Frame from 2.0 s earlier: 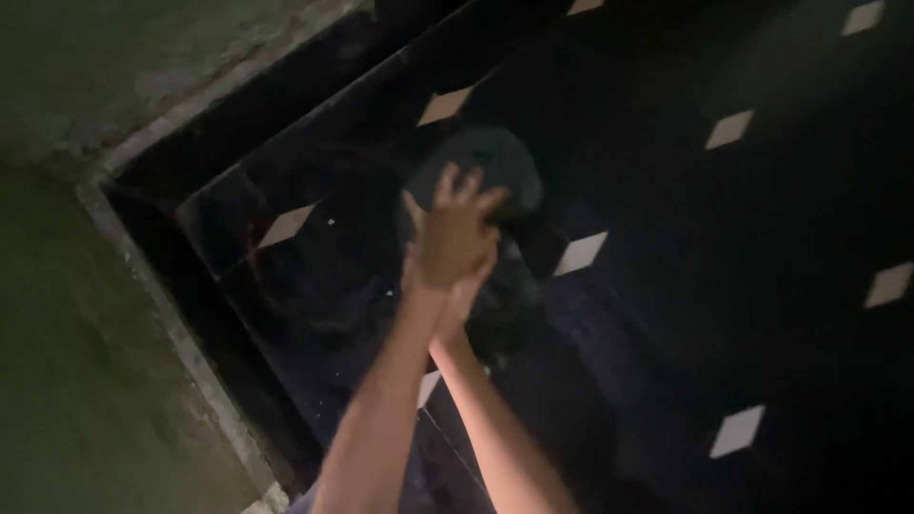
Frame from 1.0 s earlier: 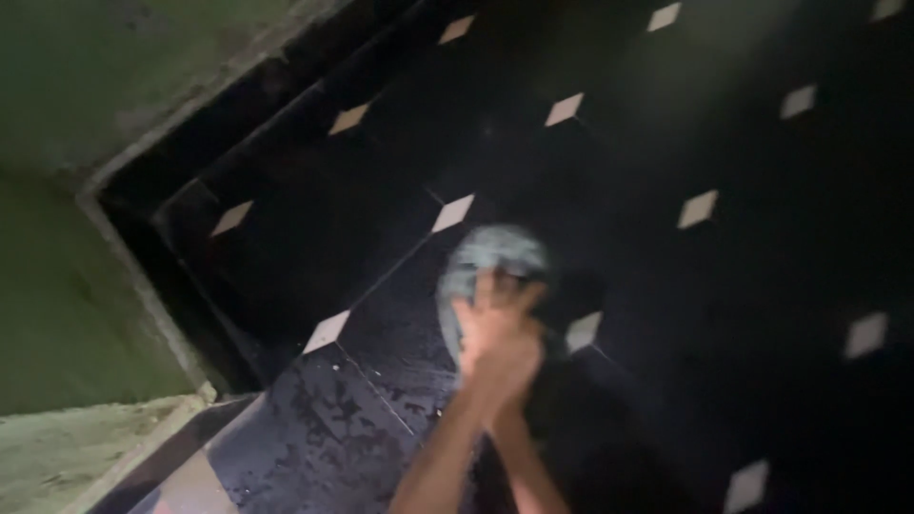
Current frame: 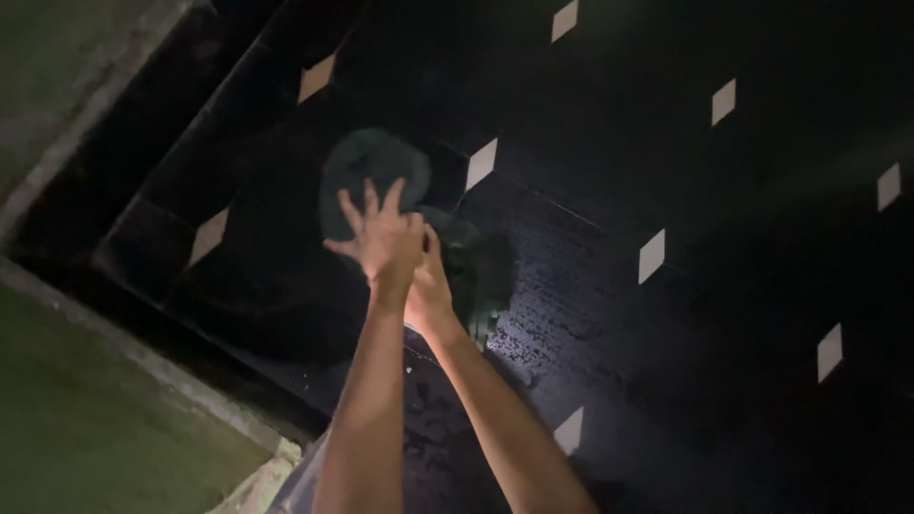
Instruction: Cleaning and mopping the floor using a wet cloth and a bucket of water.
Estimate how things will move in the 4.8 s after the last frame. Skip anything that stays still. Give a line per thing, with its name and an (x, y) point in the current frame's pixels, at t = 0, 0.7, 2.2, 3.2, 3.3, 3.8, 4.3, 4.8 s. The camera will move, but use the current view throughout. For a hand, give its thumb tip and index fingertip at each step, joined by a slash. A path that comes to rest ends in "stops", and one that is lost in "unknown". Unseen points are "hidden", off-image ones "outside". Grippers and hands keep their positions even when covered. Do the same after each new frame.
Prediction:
dark grey-green cloth: (407, 214) (375, 312) (426, 450) (423, 445) (421, 442) (428, 466) (438, 472) (594, 480)
left hand: (424, 220)/(410, 183) (385, 308)/(354, 275) (447, 446)/(417, 390) (450, 447)/(420, 381) (445, 446)/(414, 384) (416, 450)/(378, 424) (427, 464)/(415, 426) outside
right hand: (379, 270)/(384, 236) (373, 381)/(355, 344) outside/(390, 496) outside/(384, 510) outside/(385, 510) outside/(416, 496) outside/(439, 465) outside/(644, 493)

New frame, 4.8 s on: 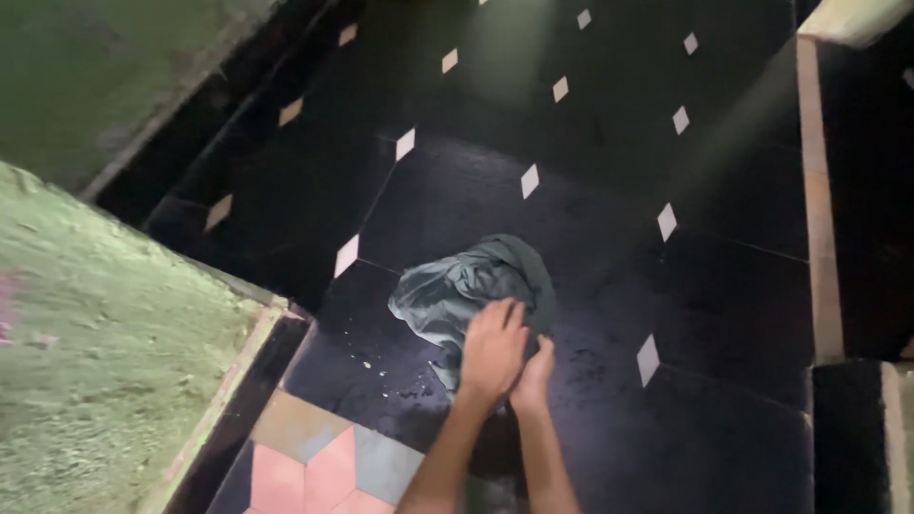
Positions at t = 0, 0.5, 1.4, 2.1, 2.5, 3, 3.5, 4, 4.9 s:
dark grey-green cloth: (474, 297) (475, 282) (357, 302) (441, 347) (617, 384) (390, 328) (508, 286) (779, 344) (675, 365)
left hand: (524, 329)/(513, 300) (495, 303)/(486, 272) (338, 278)/(341, 261) (440, 376)/(442, 344) (617, 400)/(620, 373) (386, 364)/(377, 335) (509, 310)/(501, 289) (764, 344)/(781, 322) (642, 374)/(658, 353)
right hand: (539, 330)/(522, 318) (503, 303)/(519, 277) (351, 294)/(355, 264) (433, 406)/(449, 360) (586, 431)/(621, 399) (396, 395)/(397, 353) (520, 327)/(519, 301) (737, 365)/(769, 346) (637, 401)/(661, 379)

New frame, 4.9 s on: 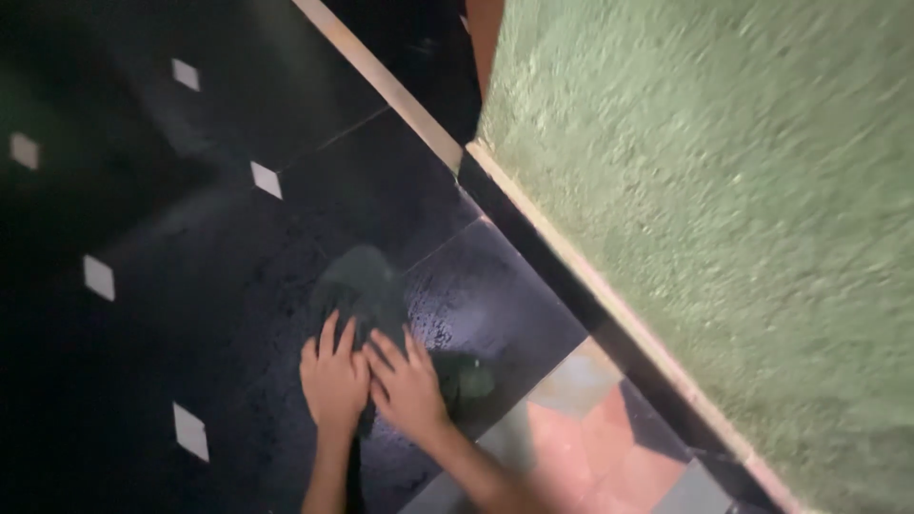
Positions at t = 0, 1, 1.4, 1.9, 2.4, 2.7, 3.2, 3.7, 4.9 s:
dark grey-green cloth: (371, 317) (503, 301) (508, 341) (521, 385) (510, 352) (485, 292) (461, 267) (457, 345) outside
left hand: (360, 352)/(353, 320) (489, 314)/(478, 287) (501, 349)/(488, 321) (519, 397)/(505, 367) (506, 360)/(492, 334) (485, 305)/(472, 281) (472, 283)/(460, 260) (480, 372)/(455, 344) outside
right hand: (375, 381)/(369, 345) (501, 341)/(498, 308) (513, 371)/(510, 334) (536, 416)/(523, 375) (521, 382)/(509, 346) (495, 325)/(487, 293) (480, 302)/(471, 270) (482, 350)/(464, 333) outside

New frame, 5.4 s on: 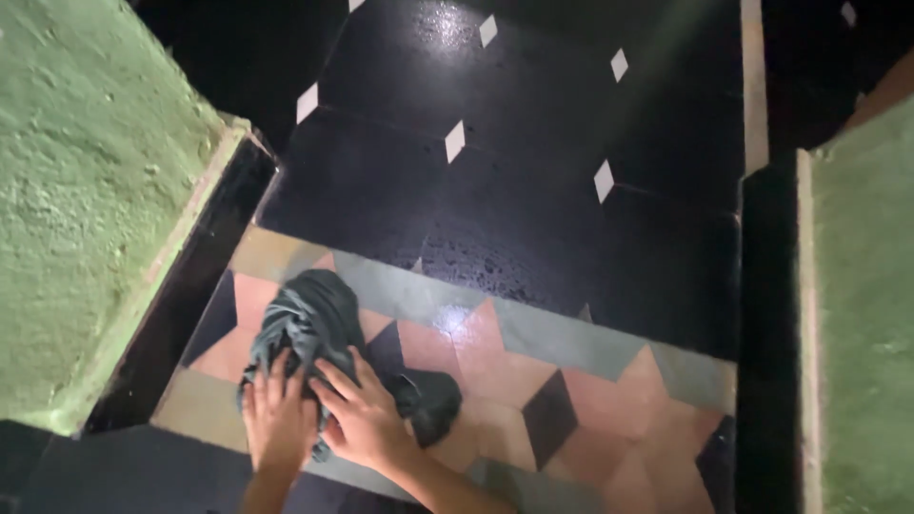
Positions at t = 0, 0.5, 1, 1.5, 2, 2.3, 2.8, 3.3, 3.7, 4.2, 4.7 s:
dark grey-green cloth: (326, 354) (582, 431) (455, 329) (299, 352) (465, 396) (472, 405) (479, 404) stops
left hand: (310, 398)/(300, 363) (572, 483)/(592, 453) (425, 335)/(428, 311) (295, 406)/(279, 374) (457, 440)/(448, 400) (457, 432)/(449, 394) (351, 474)/(302, 427) outside unknown
right hand: (331, 423)/(314, 386) (558, 503)/(581, 464) (417, 364)/(423, 326) (319, 426)/(295, 395) (489, 478)/(473, 434) (487, 471)/(478, 430) (368, 505)/(332, 426) outside unknown

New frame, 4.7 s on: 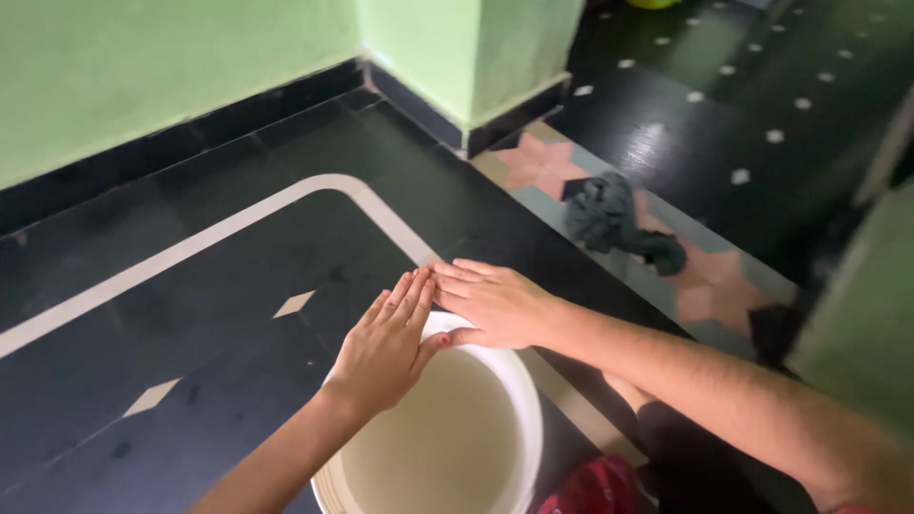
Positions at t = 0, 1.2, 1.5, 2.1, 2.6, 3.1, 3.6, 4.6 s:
dark grey-green cloth: (611, 217) (611, 217) (611, 217) (611, 217) (611, 217) (617, 214) (631, 228) (611, 58)
left hand: (445, 335)/(426, 280) (496, 333)/(476, 280) (501, 299)/(474, 250) (605, 223)/(591, 188) (637, 246)/(623, 216) (624, 275)/(611, 246) (616, 311)/(593, 272) (563, 48)/(546, 9)
right hand: (443, 345)/(431, 286) (494, 342)/(474, 286) (495, 310)/(474, 250) (606, 225)/(607, 183) (634, 246)/(645, 210) (640, 242)/(640, 221) (643, 284)/(627, 270) outside

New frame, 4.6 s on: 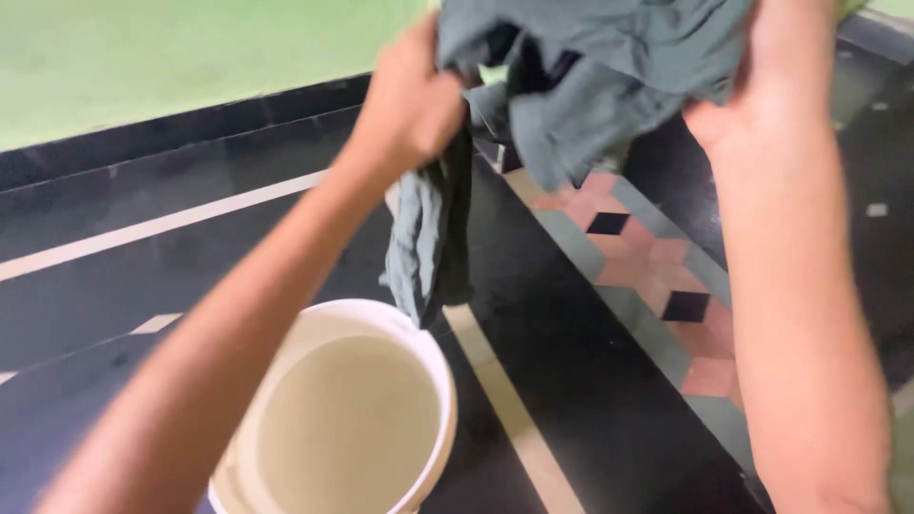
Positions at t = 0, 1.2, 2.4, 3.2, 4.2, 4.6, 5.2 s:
dark grey-green cloth: (550, 86) (363, 433) (341, 376) (345, 364) (348, 398) (346, 404) (361, 390)
left hand: (473, 66)/(467, 25) (368, 424)/(372, 394) (324, 361)/(323, 326) (290, 363)/(313, 347) (279, 281)/(312, 280) (354, 329)/(350, 308) (314, 287)/(332, 283)
right hand: outside (389, 400)/(379, 383) (336, 369)/(333, 327) (358, 382)/(328, 320) (324, 399)/(309, 415) (287, 424)/(320, 392) (355, 362)/(343, 408)

